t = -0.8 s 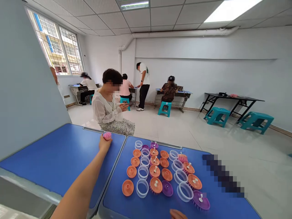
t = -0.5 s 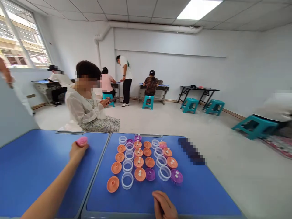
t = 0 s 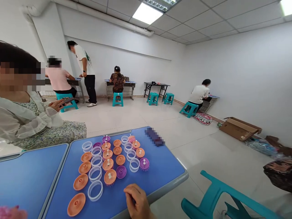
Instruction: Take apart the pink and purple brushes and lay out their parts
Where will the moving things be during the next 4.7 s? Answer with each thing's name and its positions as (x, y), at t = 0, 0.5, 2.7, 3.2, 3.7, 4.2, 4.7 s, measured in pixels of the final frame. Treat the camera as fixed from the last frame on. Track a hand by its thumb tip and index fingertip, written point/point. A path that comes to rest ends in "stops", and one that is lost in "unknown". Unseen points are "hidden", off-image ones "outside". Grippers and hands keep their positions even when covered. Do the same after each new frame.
pink bristled brush head with peach base: (75, 184) (123, 206) (123, 190) (125, 190) (130, 189) (139, 180) (152, 176)
clear plastic ring: hidden (115, 214) (118, 194) (117, 196) stops
peach brush cap with knob: hidden outside hidden hidden (109, 202) stops
right hand: (129, 193)/(122, 194) (127, 209)/(121, 190) (121, 211)/(112, 202) (119, 208)/(110, 195) (127, 203)/(114, 196) (139, 187)/(139, 181) (153, 183)/(154, 182)

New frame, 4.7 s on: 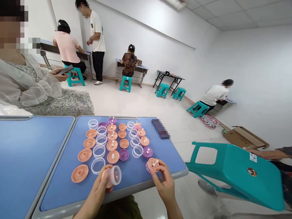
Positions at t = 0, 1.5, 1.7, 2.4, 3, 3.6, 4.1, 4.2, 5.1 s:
clear plastic ring: (116, 175) (128, 184) (129, 185) (127, 176) (130, 179) (131, 178) (137, 170) (138, 169) (140, 167)
peach brush cap with knob: (108, 178) (121, 186) (122, 186) (120, 178) (121, 180) (118, 178) (118, 178) (118, 178) (121, 182)
left hand: (109, 169)/(116, 168) (125, 197)/(126, 174) (127, 199)/(127, 174) (125, 188)/(122, 168) (126, 188)/(124, 168) (123, 182)/(122, 167) (122, 182)/(120, 167) (122, 182)/(120, 167) (124, 192)/(123, 172)
right hand: (153, 171)/(154, 170) (129, 183)/(125, 177) (130, 185)/(126, 177) (128, 179)/(126, 168) (129, 186)/(127, 170) (138, 182)/(129, 170) (136, 175)/(136, 169) (138, 174)/(136, 170) (129, 186)/(127, 171)

